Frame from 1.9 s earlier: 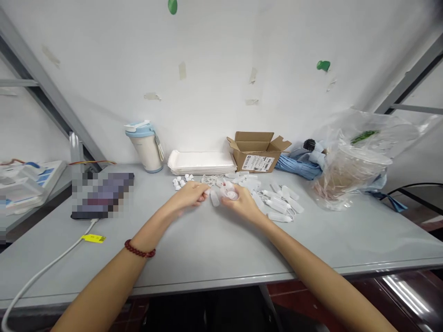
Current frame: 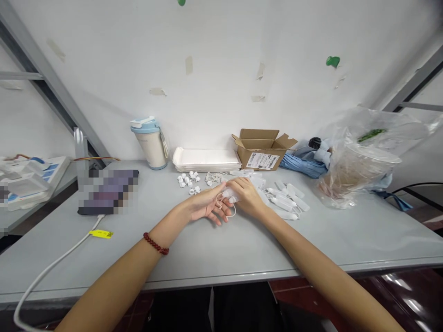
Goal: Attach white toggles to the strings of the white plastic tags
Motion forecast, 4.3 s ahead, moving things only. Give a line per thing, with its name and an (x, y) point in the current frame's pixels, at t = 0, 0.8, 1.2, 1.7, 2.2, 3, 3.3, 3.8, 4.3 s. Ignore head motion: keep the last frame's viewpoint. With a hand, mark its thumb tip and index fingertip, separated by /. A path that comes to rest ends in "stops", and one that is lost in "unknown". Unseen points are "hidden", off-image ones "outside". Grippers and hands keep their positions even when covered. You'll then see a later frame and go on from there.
bunch of translucent white plastic tags: (229, 195) (230, 192) (229, 190) (238, 180) (239, 179) (266, 164) (268, 164) (257, 184) (257, 184)
left hand: (228, 182)/(230, 207) (225, 196)/(209, 200) (224, 192)/(211, 196) (219, 175)/(212, 178) (211, 181)/(210, 183) (210, 185)/(216, 179) (208, 185)/(212, 181) (207, 185)/(208, 183) (208, 180)/(211, 178)
right hand: (231, 193)/(224, 189) (232, 193)/(223, 186) (233, 194)/(225, 183) (236, 186)/(233, 175) (239, 184)/(236, 175) (256, 166)/(259, 164) (261, 167)/(264, 160) (253, 174)/(256, 163) (280, 199)/(274, 188)

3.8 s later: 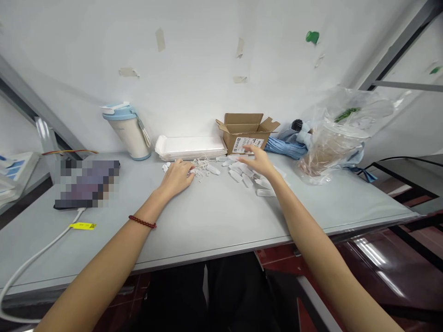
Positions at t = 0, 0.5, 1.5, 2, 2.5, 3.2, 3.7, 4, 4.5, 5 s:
bunch of white plastic tags with strings: (267, 182) (267, 182) (265, 180) (282, 177) (273, 190) (285, 179) (288, 180) (268, 177) (241, 167) (218, 162)
left hand: (194, 172)/(195, 171) (194, 167)/(197, 165) (224, 192)/(226, 188) (222, 191)/(223, 193) (223, 188)/(221, 196) (267, 197)/(278, 184) (273, 187)/(266, 185) (251, 169)/(242, 179) (230, 169)/(225, 176) (214, 160)/(212, 169)
right hand: (238, 158)/(241, 148) (264, 180)/(259, 171) (264, 184)/(261, 182) (273, 172)/(280, 179) (267, 197)/(272, 194) (286, 180)/(293, 169) (292, 187)/(303, 191) (273, 185)/(285, 188) (251, 174)/(260, 176) (217, 166)/(220, 169)

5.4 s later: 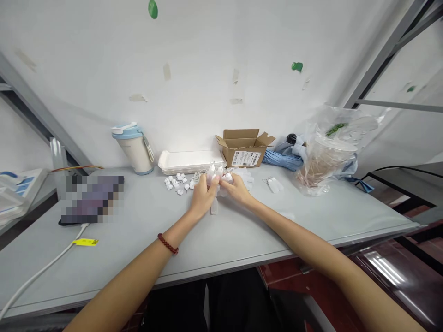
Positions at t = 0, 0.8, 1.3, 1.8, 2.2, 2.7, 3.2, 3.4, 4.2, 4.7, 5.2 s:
bunch of white plastic tags with strings: (219, 176) (246, 165) (270, 157) (237, 174) (213, 195) (209, 200) (213, 196) (214, 197) (215, 196) (216, 195) (220, 190)
left hand: (217, 177)/(214, 183) (224, 181)/(226, 179) (269, 210)/(271, 217) (213, 181)/(215, 176) (201, 201)/(206, 194) (202, 207)/(203, 206) (210, 207)/(208, 203) (211, 208)/(213, 202) (212, 203)/(217, 198) (213, 200)/(214, 198) (212, 190)/(213, 189)
right hand: (218, 178)/(221, 183) (238, 163)/(238, 165) (259, 154)/(262, 154) (226, 182)/(229, 181) (200, 208)/(205, 205) (201, 216)/(206, 194) (205, 216)/(210, 186) (205, 213)/(210, 194) (206, 203)/(209, 194) (209, 203)/(209, 193) (217, 196)/(215, 187)

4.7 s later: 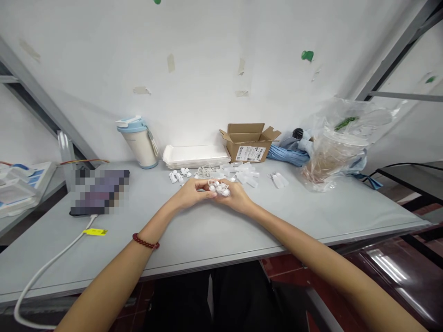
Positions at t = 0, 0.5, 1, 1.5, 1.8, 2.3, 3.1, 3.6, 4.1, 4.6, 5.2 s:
bunch of white plastic tags with strings: (219, 189) (223, 184) (224, 186) (226, 183) (225, 183) (226, 181) (224, 183) (228, 182) (225, 188) (221, 185) (227, 182)
left hand: (217, 194)/(218, 192) (216, 184)/(217, 184) (213, 184)/(211, 190) (220, 186)/(217, 194) (219, 188)/(217, 194) (226, 185)/(225, 195) (219, 183)/(216, 191) (220, 183)/(218, 186) (218, 187)/(219, 191) (214, 184)/(215, 189) (219, 185)/(217, 184)
right hand: (213, 197)/(213, 187) (221, 191)/(219, 181) (224, 185)/(221, 181) (228, 179)/(223, 176) (229, 179)/(222, 174) (229, 174)/(222, 172) (226, 177)/(219, 176) (232, 178)/(228, 177) (226, 188)/(222, 184) (230, 186)/(221, 181) (222, 195)/(225, 187)

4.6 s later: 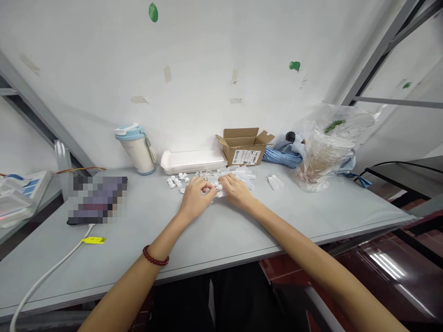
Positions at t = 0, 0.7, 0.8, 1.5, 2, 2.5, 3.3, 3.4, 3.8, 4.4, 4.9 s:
bunch of white plastic tags with strings: (219, 189) (225, 186) (225, 187) (225, 187) (226, 188) (225, 189) (228, 181) (225, 183) (223, 186) stops
left hand: (212, 188)/(214, 193) (217, 189)/(215, 187) (218, 190)/(215, 192) (218, 190)/(213, 199) (217, 191)/(216, 196) (217, 189)/(213, 197) (213, 187)/(210, 188) (223, 193)/(218, 195) (222, 191)/(218, 201) (223, 197)/(221, 200) (224, 195)/(223, 191)
right hand: (228, 189)/(219, 185) (220, 198)/(223, 191) (220, 200)/(222, 192) (222, 201)/(222, 194) (222, 203)/(222, 195) (220, 202)/(222, 194) (227, 185)/(225, 176) (227, 185)/(224, 177) (228, 187)/(223, 180) (228, 194)/(222, 184) (229, 191)/(223, 181)

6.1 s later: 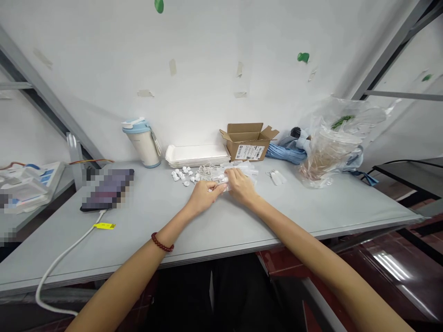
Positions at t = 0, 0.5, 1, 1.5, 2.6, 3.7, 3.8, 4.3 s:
bunch of white plastic tags with strings: (226, 182) (230, 175) (224, 182) (223, 183) (224, 182) (221, 188) stops
left hand: (226, 185)/(220, 197) (210, 174)/(212, 180) (220, 187)/(220, 185) (217, 181)/(214, 192) (217, 183)/(215, 191) (216, 183)/(214, 188) (217, 182)/(212, 191) (218, 183)/(213, 187)
right hand: (230, 182)/(224, 175) (229, 180)/(228, 171) (224, 187)/(223, 178) (227, 187)/(223, 179) (231, 184)/(225, 176) (228, 191)/(218, 183) stops

